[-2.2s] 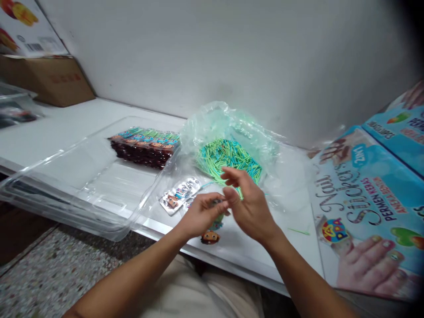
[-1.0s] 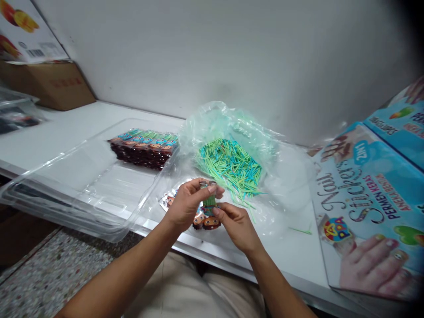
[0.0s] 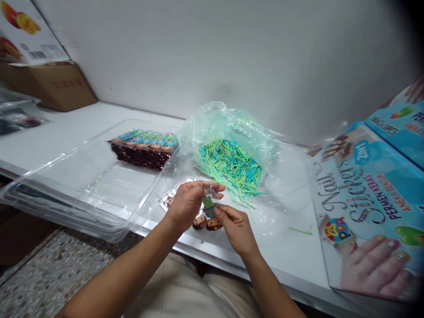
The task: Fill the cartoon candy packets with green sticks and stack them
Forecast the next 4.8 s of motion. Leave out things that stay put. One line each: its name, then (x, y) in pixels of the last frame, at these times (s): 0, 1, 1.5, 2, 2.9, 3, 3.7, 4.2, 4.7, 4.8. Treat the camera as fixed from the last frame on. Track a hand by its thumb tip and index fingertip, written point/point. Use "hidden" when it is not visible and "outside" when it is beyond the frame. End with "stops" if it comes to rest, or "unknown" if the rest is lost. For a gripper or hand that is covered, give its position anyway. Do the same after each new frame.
cartoon candy packet: (207, 208) (208, 206) (210, 205) (205, 202) (208, 206) (212, 204) (214, 202) (216, 205) (217, 208) (221, 210)
left hand: (212, 188)/(220, 187) (207, 188)/(218, 182) (213, 183)/(218, 180) (213, 191)/(215, 193) (220, 204)/(220, 209) (220, 202)/(221, 206) (220, 201)/(225, 202) (222, 202)/(226, 206) (224, 205)/(225, 211) (223, 209)/(219, 212)
right hand: (214, 209)/(207, 207) (216, 208)/(210, 207) (218, 205)/(212, 203) (210, 208)/(207, 211) (222, 198)/(216, 193) (225, 195)/(222, 189) (233, 192)/(233, 180) (226, 189)/(225, 194) (230, 194)/(231, 199) (233, 192)/(233, 197)

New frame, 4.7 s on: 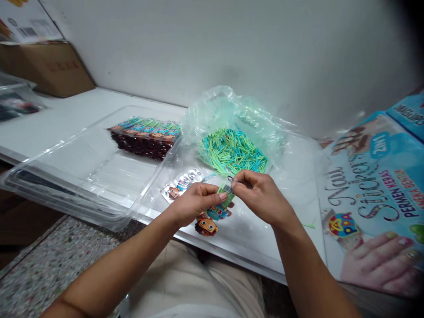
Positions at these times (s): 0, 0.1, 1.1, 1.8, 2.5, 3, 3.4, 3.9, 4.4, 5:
cartoon candy packet: (221, 201) (225, 202) (221, 199) (222, 197) (222, 198) (156, 124) (152, 126) hidden hidden hidden
cartoon candy packet: (207, 222) (207, 222) (207, 222) (207, 222) (207, 222) (207, 222) (207, 222) (207, 222) (207, 222) (197, 201)
left hand: (228, 197)/(229, 203) (228, 201)/(223, 204) (226, 199)/(227, 203) (225, 202)/(225, 201) (226, 208)/(224, 210) (162, 139)/(157, 132) (158, 120)/(151, 120) (158, 132)/(154, 128) (163, 108)/(160, 111) (182, 206)/(194, 207)
right hand: (235, 186)/(236, 191) (238, 184)/(238, 189) (235, 182)/(232, 188) (241, 185)/(240, 185) (238, 181)/(237, 186) (254, 175)/(250, 167) (234, 186)/(231, 182) (218, 189)/(215, 188) (209, 179)/(209, 185) (194, 185)/(205, 187)

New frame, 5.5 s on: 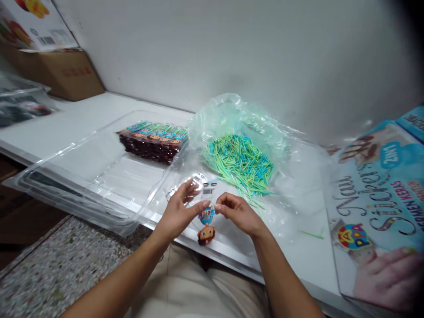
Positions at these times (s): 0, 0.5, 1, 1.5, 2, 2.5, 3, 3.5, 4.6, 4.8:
cartoon candy packet: (207, 215) (216, 230) (208, 227) (230, 244) stops
small bunch of green sticks: hidden hidden hidden hidden (247, 188) (263, 193) (267, 202) (260, 212) (258, 219) (255, 220)
left hand: (208, 201)/(203, 186) (230, 214)/(227, 215) (220, 211)/(219, 214) (221, 197)/(212, 179) (246, 164)/(250, 164) (238, 172)/(245, 174) (262, 195)/(261, 201) (256, 210)/(256, 206) (256, 216)/(255, 216) (250, 213)/(252, 214)
right hand: (215, 206)/(217, 209) (237, 189)/(235, 188) (254, 173)/(252, 175) (258, 185)/(260, 184) (255, 195)/(249, 197) (270, 184)/(263, 188) (262, 204)/(257, 210) (254, 214)/(251, 225) (250, 221)/(248, 233) (251, 221)/(247, 233)

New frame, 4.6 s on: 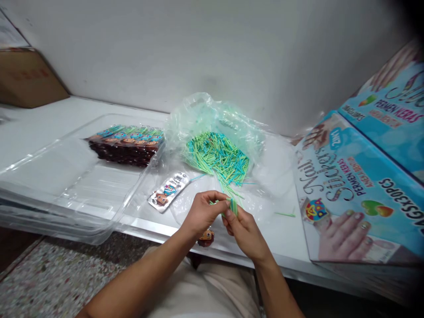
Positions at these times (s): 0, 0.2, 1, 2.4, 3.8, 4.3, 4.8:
cartoon candy packet: (206, 235) (206, 235) (206, 235) (206, 235) (206, 235) (192, 215) (201, 202)
small bunch of green sticks: (233, 207) (230, 207) (230, 207) (230, 201) (212, 186) (216, 190) (213, 201)
left hand: (230, 204)/(230, 204) (225, 202)/(227, 203) (225, 204)/(228, 202) (232, 201)/(232, 207) (199, 193)/(192, 185) (210, 199)/(209, 204) (208, 203)/(210, 205)
right hand: (226, 210)/(226, 221) (227, 209)/(225, 221) (225, 210)/(225, 222) (233, 206)/(227, 202) (209, 191)/(212, 195) (216, 196)/(222, 203) (219, 208)/(223, 212)

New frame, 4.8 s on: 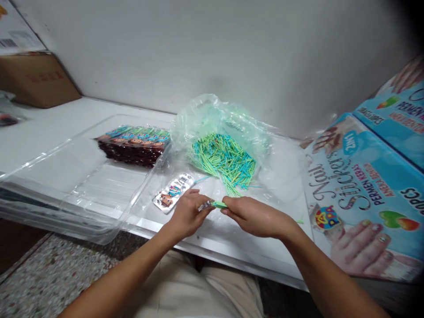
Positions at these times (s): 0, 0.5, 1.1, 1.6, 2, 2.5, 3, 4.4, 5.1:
cartoon candy packet: (206, 206) (210, 207) (201, 210) (208, 205) (205, 203) (206, 203) (210, 201) (203, 209) (124, 137)
small bunch of green sticks: (219, 205) (218, 204) (203, 202) (209, 194) (206, 190) (205, 188) (210, 186) (205, 194) (128, 129)
left hand: (213, 207)/(215, 209) (219, 211)/(214, 221) (211, 191)/(213, 186) (208, 189)/(208, 186) (204, 190)/(200, 189) (204, 186)/(199, 187) (207, 205)/(205, 195) (205, 202)/(197, 198) (127, 132)/(120, 125)
right hand: (224, 213)/(228, 217) (213, 210)/(212, 198) (207, 208)/(208, 205) (208, 206)/(208, 206) (206, 204)/(204, 206) (208, 202)/(205, 206) (212, 199)/(208, 203) (208, 205)/(211, 209) (214, 200)/(213, 198)

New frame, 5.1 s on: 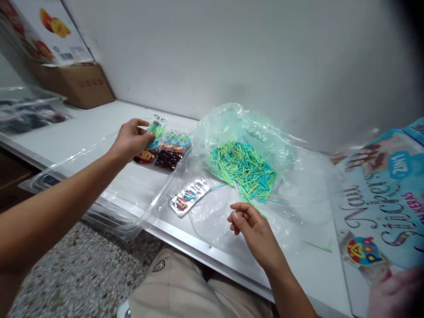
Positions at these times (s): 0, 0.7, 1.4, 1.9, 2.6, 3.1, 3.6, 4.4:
thin stack of empty cartoon packets: (189, 196) (189, 196) (188, 195) (198, 190) (197, 209) (193, 209) (190, 207) (184, 198)
left hand: (155, 136)/(149, 129) (163, 138)/(161, 134) (173, 94)/(174, 94) (197, 207)/(203, 193) (208, 183)/(208, 179) (208, 174)/(210, 171) (212, 175)/(214, 175) (227, 177)/(227, 176)
right hand: (234, 213)/(231, 209) (232, 214)/(229, 215) (199, 191)/(210, 183) (210, 192)/(213, 187) (255, 207)/(258, 207) (262, 202)/(262, 203) (254, 187)/(256, 184) (263, 193)/(262, 195)

